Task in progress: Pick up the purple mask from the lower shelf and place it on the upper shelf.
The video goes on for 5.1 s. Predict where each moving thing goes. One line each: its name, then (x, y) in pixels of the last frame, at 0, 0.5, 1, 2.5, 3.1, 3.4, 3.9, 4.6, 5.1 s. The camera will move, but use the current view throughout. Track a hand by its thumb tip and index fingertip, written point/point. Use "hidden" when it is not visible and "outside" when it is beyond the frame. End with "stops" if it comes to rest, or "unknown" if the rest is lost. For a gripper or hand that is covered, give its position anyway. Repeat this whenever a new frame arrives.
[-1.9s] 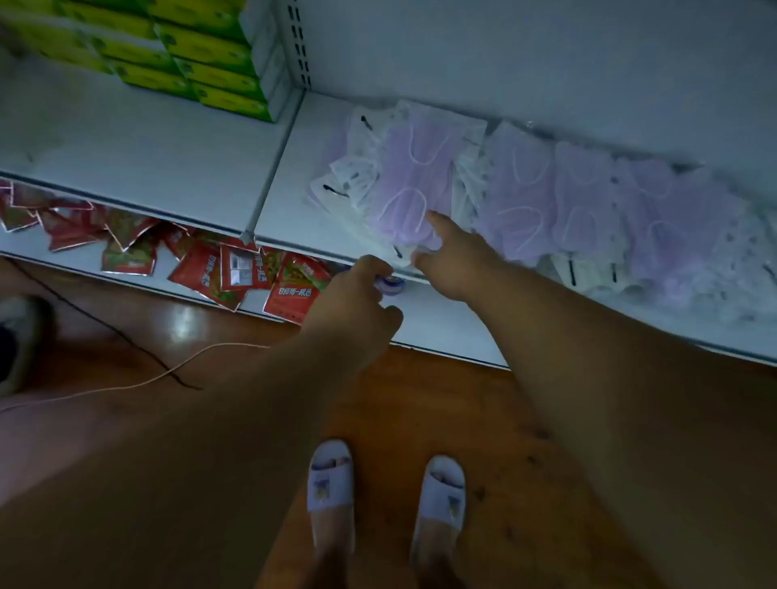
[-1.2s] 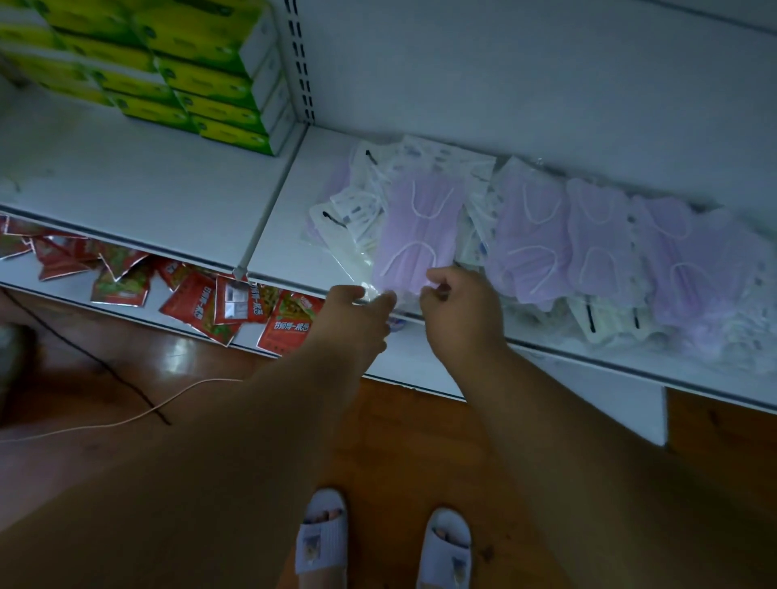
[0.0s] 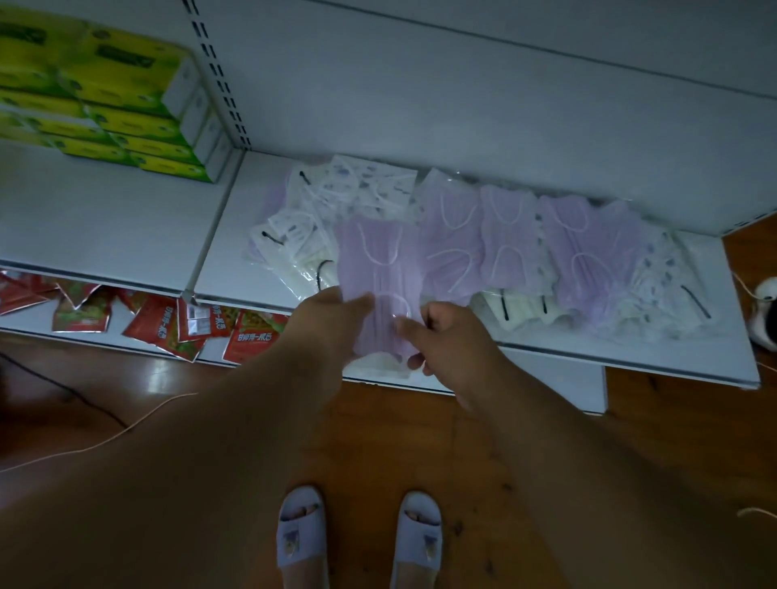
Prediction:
stack of purple masks: (380, 289) (384, 297) (390, 281) (376, 285) (364, 282) (366, 294) (374, 297) (510, 510) hidden
left hand: (369, 292)/(368, 298) (380, 302)/(375, 299) (381, 246)/(397, 276) (370, 295)/(361, 295) (359, 289)/(351, 294) (358, 305)/(349, 304) (366, 304)/(362, 298) (451, 536)/(439, 469) unknown
right hand: (400, 312)/(415, 341) (462, 286)/(457, 266) (423, 327)/(407, 323) (433, 309)/(440, 251) (417, 286)/(410, 261) (452, 259)/(450, 253) (389, 309)/(403, 305) (545, 519)/(542, 493) unknown

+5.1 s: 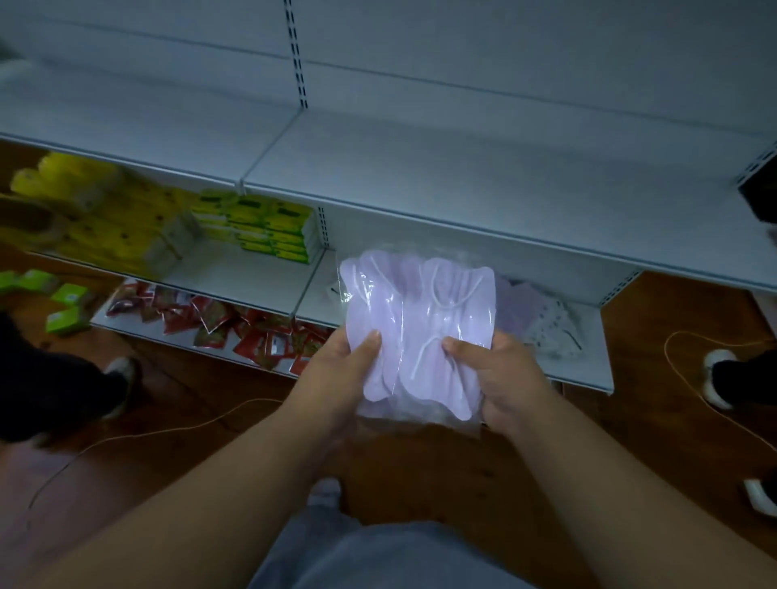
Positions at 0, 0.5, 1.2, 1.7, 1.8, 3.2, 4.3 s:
stack of purple masks: (416, 334) (380, 219) (430, 146) (426, 151) (423, 146) hidden hidden
stack of purple masks: (520, 308) (520, 308) (520, 308) (520, 308) (520, 308) (520, 308) (463, 326)
left hand: (382, 333)/(389, 322) (335, 214)/(347, 213) (396, 154)/(392, 151) (396, 155)/(389, 136) (392, 157)/(390, 139) (485, 343)/(491, 332) (468, 330)/(466, 326)
right hand: (442, 342)/(442, 328) (414, 243)/(415, 235) (460, 161)/(459, 168) (449, 157)/(483, 137) (449, 155)/(476, 141) (507, 342)/(510, 333) (495, 333)/(507, 318)

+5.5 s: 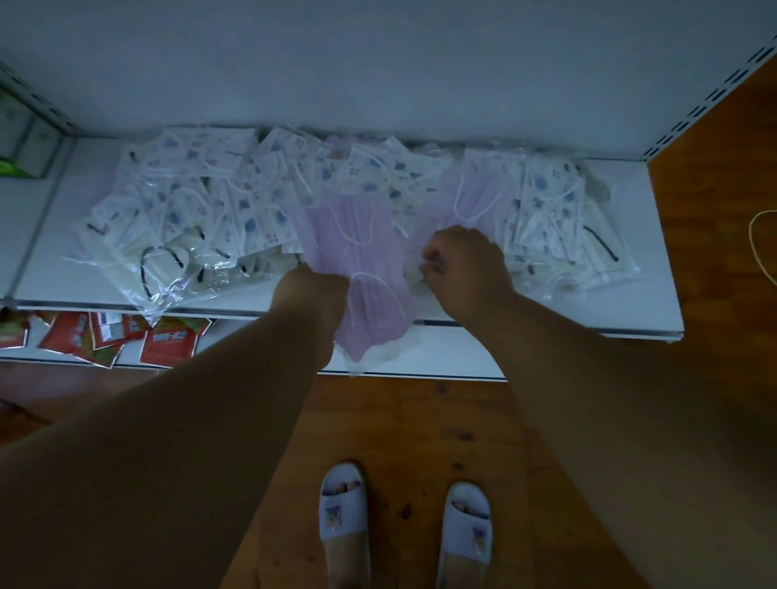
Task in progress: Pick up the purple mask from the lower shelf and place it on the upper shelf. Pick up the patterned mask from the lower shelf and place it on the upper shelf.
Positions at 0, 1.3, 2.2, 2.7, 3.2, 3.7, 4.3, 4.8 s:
stack of purple masks: (358, 273) (479, 458) hidden hidden hidden hidden hidden hidden
left hand: (342, 281)/(335, 277) (428, 473)/(424, 454) unknown
right hand: (427, 258)/(426, 254) (529, 503)/(515, 463) unknown

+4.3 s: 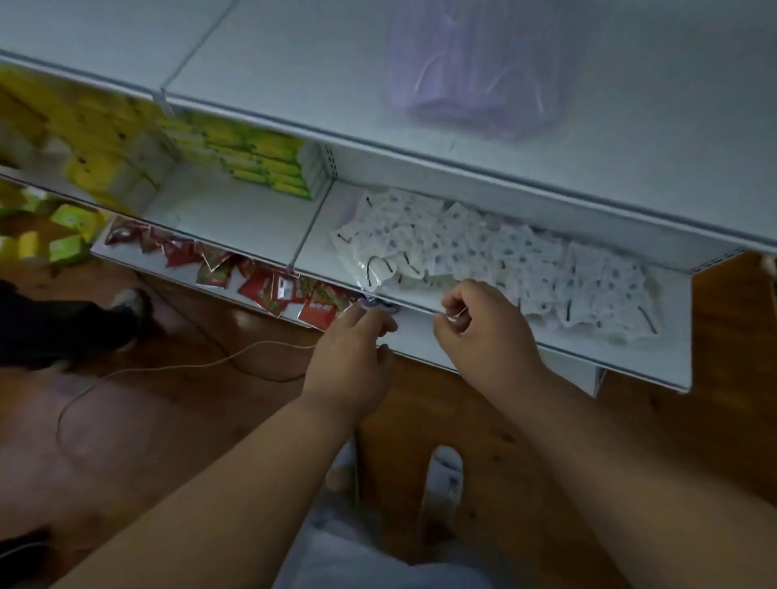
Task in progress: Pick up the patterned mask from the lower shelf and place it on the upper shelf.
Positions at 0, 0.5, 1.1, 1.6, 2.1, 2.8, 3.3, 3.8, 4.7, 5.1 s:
stack of white patterned masks: (388, 231) (388, 231) (383, 237) (342, 262) (342, 265) (346, 246) (350, 244) (351, 248) (385, 264) (385, 259)
left hand: (382, 349)/(393, 326) (353, 302)/(361, 286) (354, 271)/(357, 268) (338, 270)/(328, 263) (326, 262)/(332, 257) (329, 252)/(335, 244) (351, 229)/(360, 246) (342, 254)/(345, 246) (372, 264)/(374, 259) (383, 260)/(380, 258)
right hand: (437, 312)/(447, 308) (379, 281)/(381, 268) (396, 259)/(395, 254) (360, 256)/(362, 235) (385, 259)/(387, 244) (367, 240)/(376, 250) (358, 240)/(352, 248) (385, 239)/(391, 233) (432, 263)/(435, 244) (411, 260)/(402, 252)

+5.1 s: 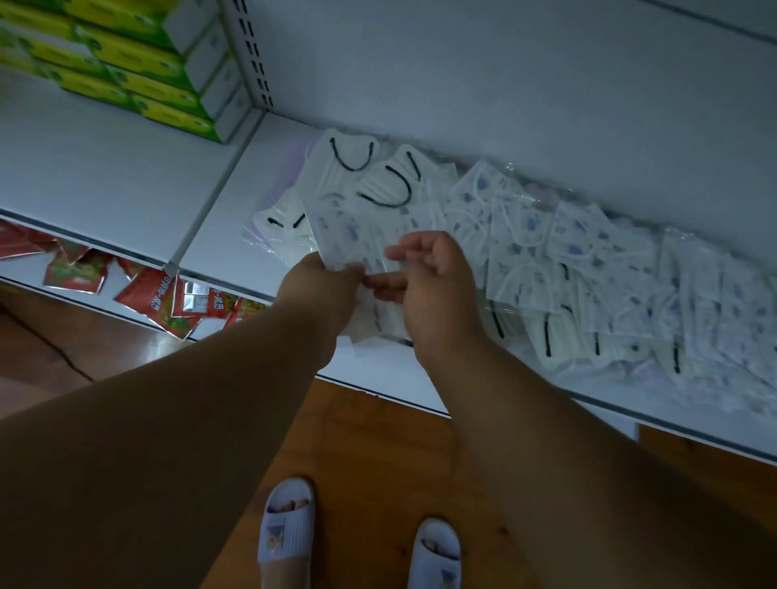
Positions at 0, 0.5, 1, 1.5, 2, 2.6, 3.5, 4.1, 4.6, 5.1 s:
stack of white patterned masks: (358, 257) (358, 265) (359, 275) (342, 292) (369, 309) (447, 330) (551, 507) hidden hidden hidden
left hand: (355, 261)/(350, 256) (344, 274)/(341, 264) (368, 273)/(355, 263) (359, 295)/(337, 284) (376, 310)/(364, 297) (434, 318)/(386, 293) (545, 581)/(525, 506) unknown
right hand: (414, 262)/(397, 245) (430, 265)/(422, 240) (389, 270)/(391, 243) (401, 257)/(447, 235) (397, 275)/(401, 276) (486, 315)/(477, 319) outside/(640, 543) unknown

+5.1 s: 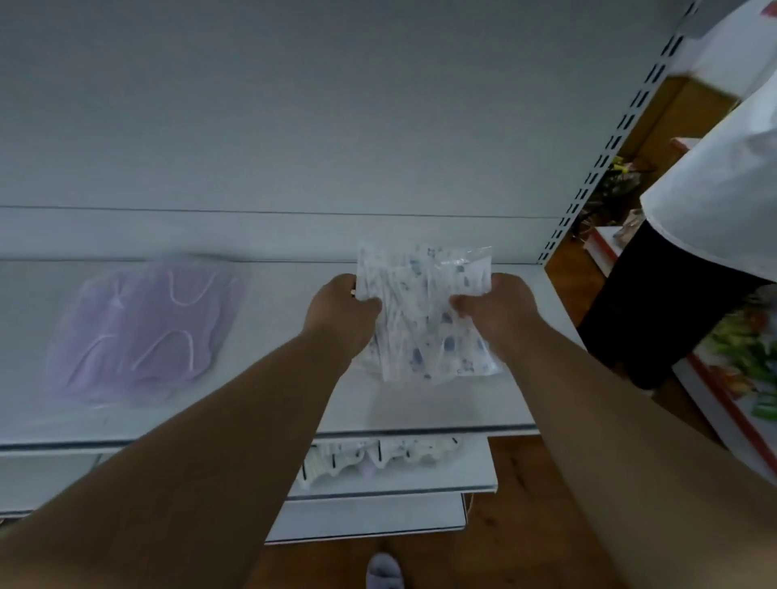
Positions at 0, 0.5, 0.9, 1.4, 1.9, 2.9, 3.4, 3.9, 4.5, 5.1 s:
stack of white patterned masks: (283, 422) (283, 422) (283, 422) (283, 422) (283, 422) (282, 458) (287, 451) (293, 462) (297, 463) (294, 455)
left hand: (372, 295)/(373, 294) (391, 310)/(387, 277) (312, 402)/(314, 367) (177, 572)/(172, 534) (259, 516)/(252, 492) (272, 482)/(271, 473) (279, 463)/(286, 468) (282, 477)/(284, 467) (285, 483)/(286, 470) (286, 456)/(291, 466)
right hand: (450, 298)/(461, 294) (454, 301)/(490, 271) (377, 347)/(391, 328) (216, 518)/(223, 510) (291, 472)/(281, 445) (310, 454)/(315, 444) (310, 445)/(305, 428) (334, 449)/(335, 437) (327, 458)/(325, 439) (313, 472)/(312, 463)

